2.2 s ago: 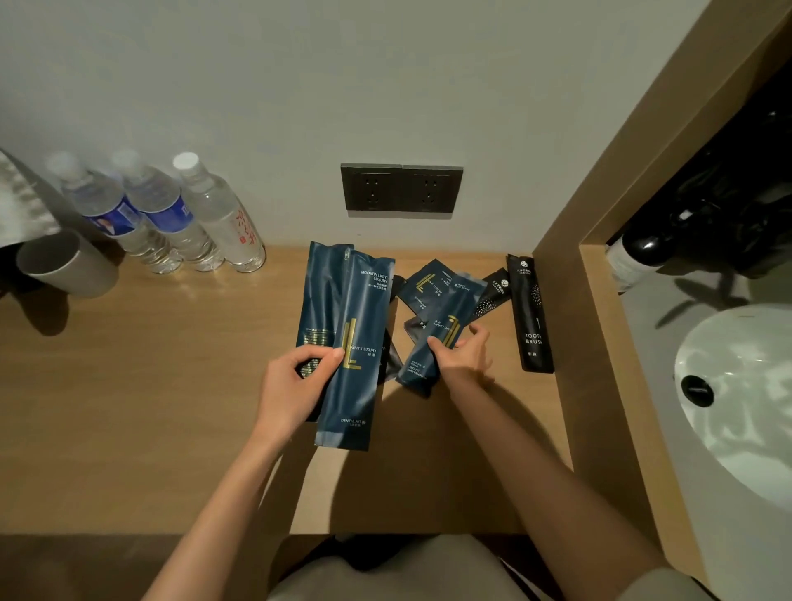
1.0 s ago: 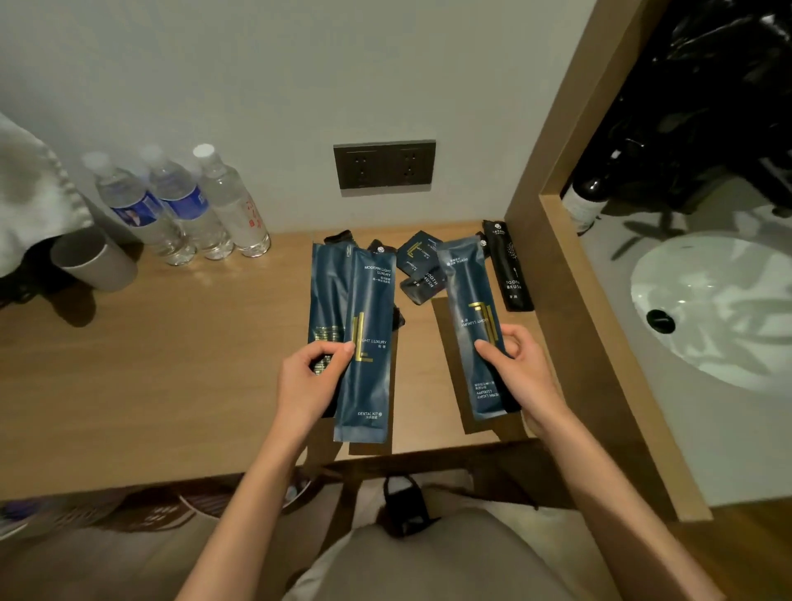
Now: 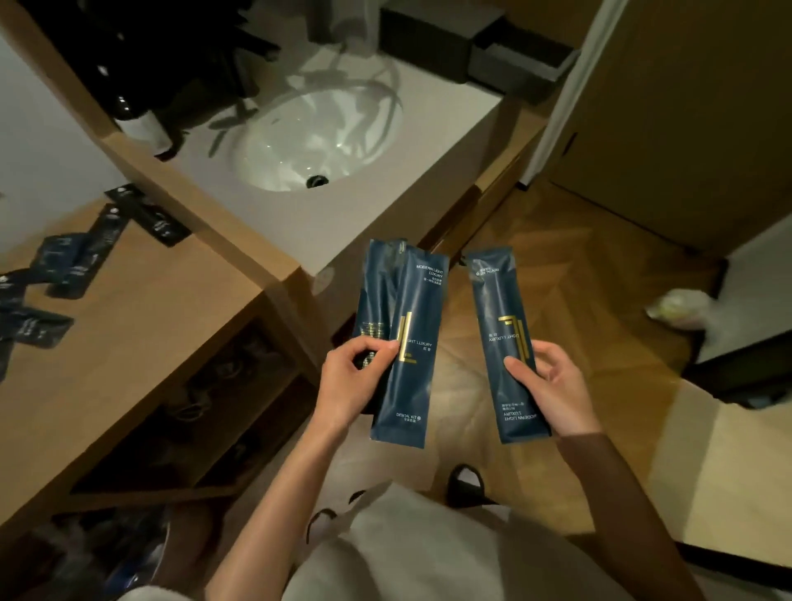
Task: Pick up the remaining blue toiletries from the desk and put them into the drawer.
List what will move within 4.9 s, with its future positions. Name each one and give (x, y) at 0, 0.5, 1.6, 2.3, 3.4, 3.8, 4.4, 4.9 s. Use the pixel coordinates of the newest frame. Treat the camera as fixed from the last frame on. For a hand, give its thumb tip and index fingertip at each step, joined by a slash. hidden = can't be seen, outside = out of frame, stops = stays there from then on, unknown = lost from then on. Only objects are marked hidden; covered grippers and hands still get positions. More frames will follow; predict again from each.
blue toiletry packet with gold logo: (509, 344) (627, 254) (553, 7) (472, 13) outside stops
blue toiletry packet with gold logo: (413, 347) (586, 236) outside outside outside outside (564, 4) (555, 13)
blue toiletry packet with gold logo: (375, 317) (504, 249) (503, 51) (494, 35) (495, 12) (486, 44) (486, 51) (491, 50)
left hand: (396, 343)/(399, 353) (522, 268)/(523, 276) (516, 61)/(523, 60) (506, 42)/(512, 44) (510, 26)/(509, 19) (512, 53)/(495, 52) (517, 60)/(494, 61) (520, 60)/(500, 59)
right hand: (504, 360)/(514, 345) (626, 263)/(636, 252) (563, 9)/(556, 4) (477, 9)/(462, 1) outside/(533, 5) (558, 20)/(568, 25) (523, 33)/(516, 37) (527, 55)/(504, 33)

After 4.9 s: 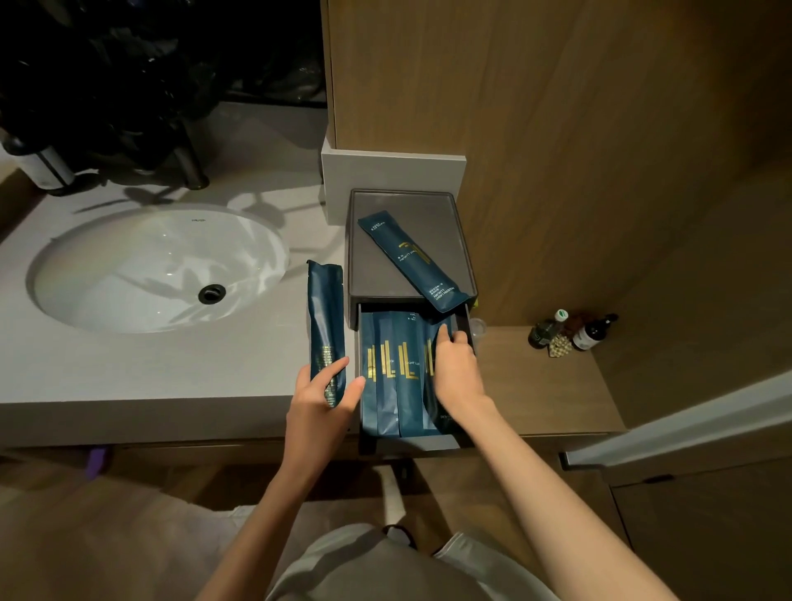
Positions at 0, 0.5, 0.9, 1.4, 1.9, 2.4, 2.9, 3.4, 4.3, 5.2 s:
blue toiletry packet with gold logo: (438, 369) (452, 359) stops
blue toiletry packet with gold logo: (327, 336) (316, 337) (316, 337) (316, 337) (318, 337) (309, 343) (314, 336) (428, 309) (463, 352) (421, 376)
left hand: (358, 380)/(346, 353) (345, 378)/(336, 352) (345, 376)/(334, 352) (343, 376)/(332, 355) (343, 376)/(333, 356) (336, 379)/(327, 359) (326, 371)/(333, 362) (370, 364)/(376, 316) (429, 381)/(416, 364) (378, 383)/(357, 340)
right hand: (453, 369)/(451, 317) (381, 366)/(388, 326) (383, 370)/(395, 326) (388, 367)/(390, 329) (393, 365)/(397, 326) (371, 370)/(373, 332) (386, 344)/(386, 312) (417, 294)/(414, 277) (448, 328)/(461, 297) (406, 345)/(416, 326)

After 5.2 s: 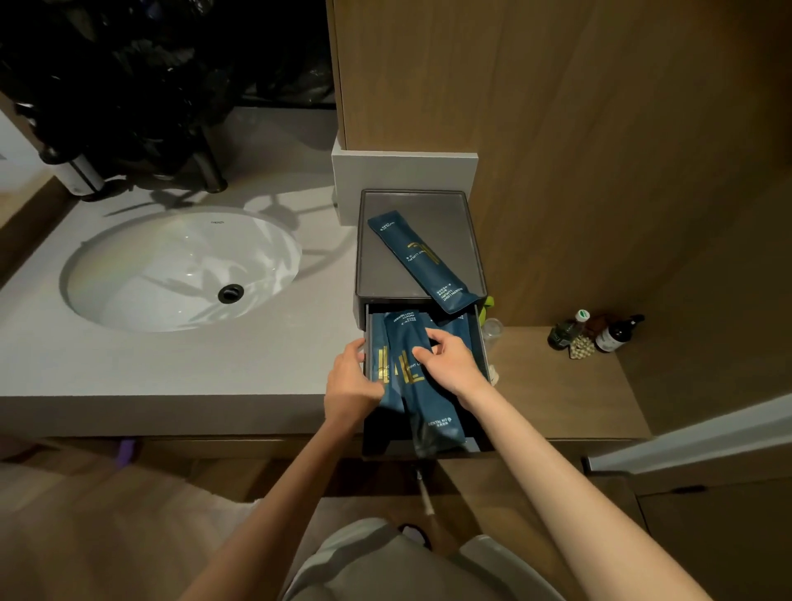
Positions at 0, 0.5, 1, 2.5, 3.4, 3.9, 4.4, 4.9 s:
blue toiletry packet with gold logo: (422, 260) (422, 260) (422, 260) (409, 254) (413, 304) (411, 318) (454, 378) (433, 376)
blue toiletry packet with gold logo: (421, 379) (384, 376) (364, 383) (374, 386) stops
left hand: (385, 384)/(365, 340) (371, 391)/(363, 356) (369, 394)/(363, 358) (371, 360)/(358, 324) (420, 305)/(418, 297) (412, 321)/(415, 291) (385, 362)/(342, 315) (402, 376)/(359, 321)
right hand: (413, 346)/(424, 327) (400, 359)/(408, 325) (389, 380)/(398, 341) (452, 301)/(434, 265) (501, 298)/(470, 276) (432, 315)/(431, 295) (467, 360)/(456, 341) (448, 363)/(438, 349)

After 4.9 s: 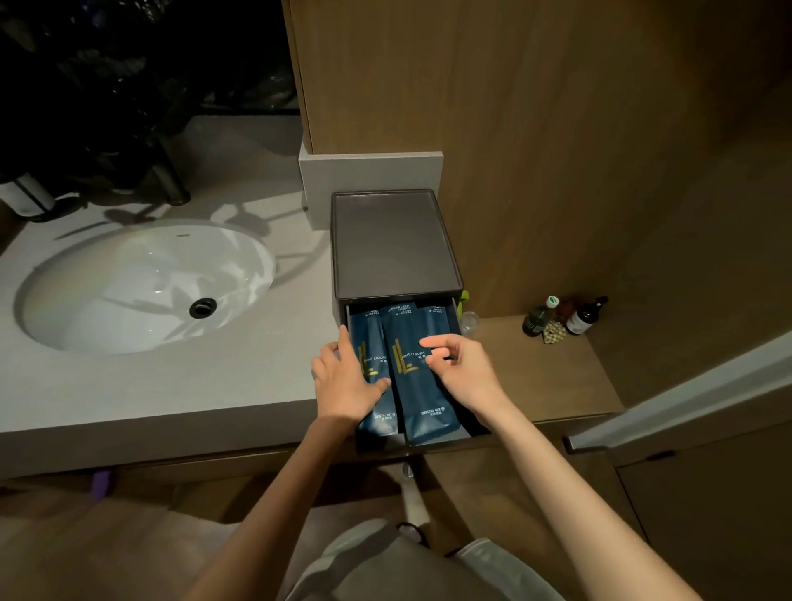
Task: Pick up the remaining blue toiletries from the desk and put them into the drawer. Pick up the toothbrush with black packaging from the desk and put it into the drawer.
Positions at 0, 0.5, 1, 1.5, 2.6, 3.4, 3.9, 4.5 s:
blue toiletry packet with gold logo: (418, 369) (397, 367) (400, 366) (396, 366) (396, 366) hidden hidden hidden
left hand: (387, 373)/(340, 323) (376, 386)/(346, 333) (375, 387)/(353, 334) (374, 389)/(351, 335) outside outside outside outside
right hand: (432, 356)/(421, 343) (411, 357)/(401, 343) (383, 390)/(372, 339) (380, 365)/(379, 324) (126, 553)/(114, 527) outside outside outside

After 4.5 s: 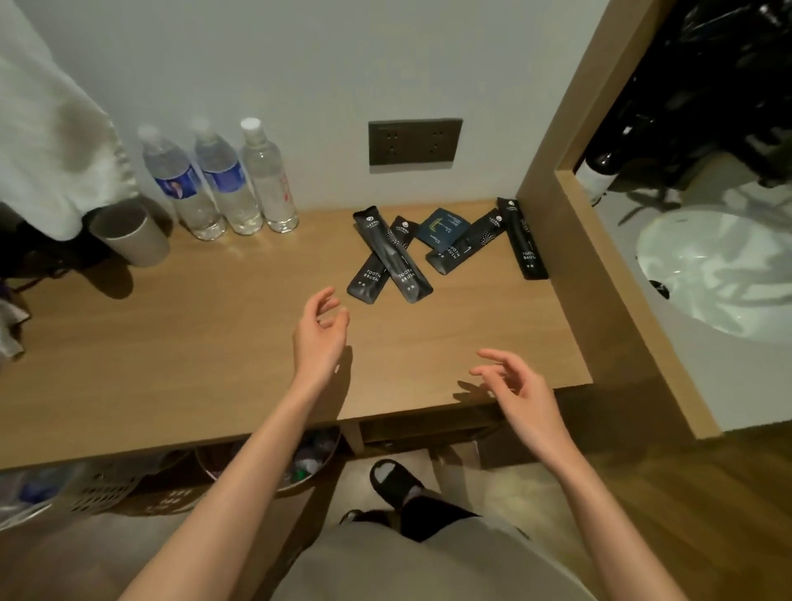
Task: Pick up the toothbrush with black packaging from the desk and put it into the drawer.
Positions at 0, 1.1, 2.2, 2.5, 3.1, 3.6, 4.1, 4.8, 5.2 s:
black toothbrush packet: (468, 240) (469, 239) (478, 254) (496, 265) (560, 498) outside outside outside outside
black toothbrush packet: (380, 263) (397, 245) (376, 261) (369, 277) (408, 478) outside outside outside outside
black toothbrush packet: (392, 254) (382, 253) (348, 262) (337, 280) (371, 461) (665, 553) outside outside outside
left hand: (344, 308)/(331, 287) (403, 260)/(369, 249) (376, 261)/(356, 256) (365, 282)/(347, 272) (399, 475)/(387, 449) (717, 599)/(680, 539) outside outside outside
right hand: (482, 370)/(476, 349) (444, 270)/(437, 255) (473, 273)/(482, 273) (490, 285)/(492, 277) (552, 546)/(547, 525) outside outside outside outside

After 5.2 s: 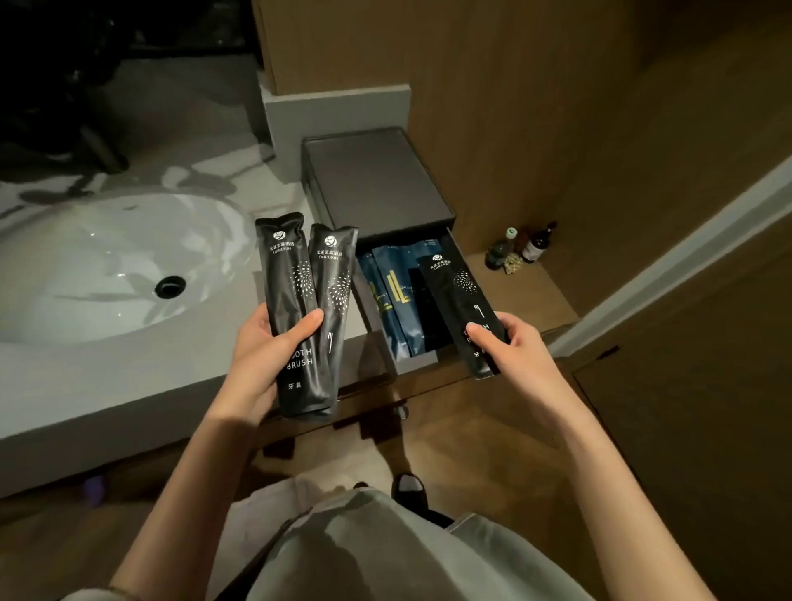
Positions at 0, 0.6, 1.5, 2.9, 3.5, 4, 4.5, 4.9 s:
black toothbrush packet: (462, 311) (461, 279) (436, 277) (498, 237) stops
black toothbrush packet: (330, 316) (339, 327) (352, 311) (373, 298) (436, 298) (401, 305) (393, 302) (391, 302)
black toothbrush packet: (291, 312) (300, 334) (313, 320) (338, 306) (328, 302) (347, 323) stops
left hand: (322, 316)/(309, 299) (329, 326)/(314, 314) (341, 314)/(329, 301) (366, 296)/(343, 285) (358, 292)/(329, 282) (359, 326)/(365, 295) (368, 323)/(361, 303) (371, 324)/(363, 304)
right hand: (468, 323)/(469, 315) (442, 294)/(442, 295) (451, 306)/(440, 290) (404, 269)/(392, 266) (436, 265)/(431, 275) (403, 280)/(399, 277) (390, 278)/(393, 253) (405, 330)/(385, 279)

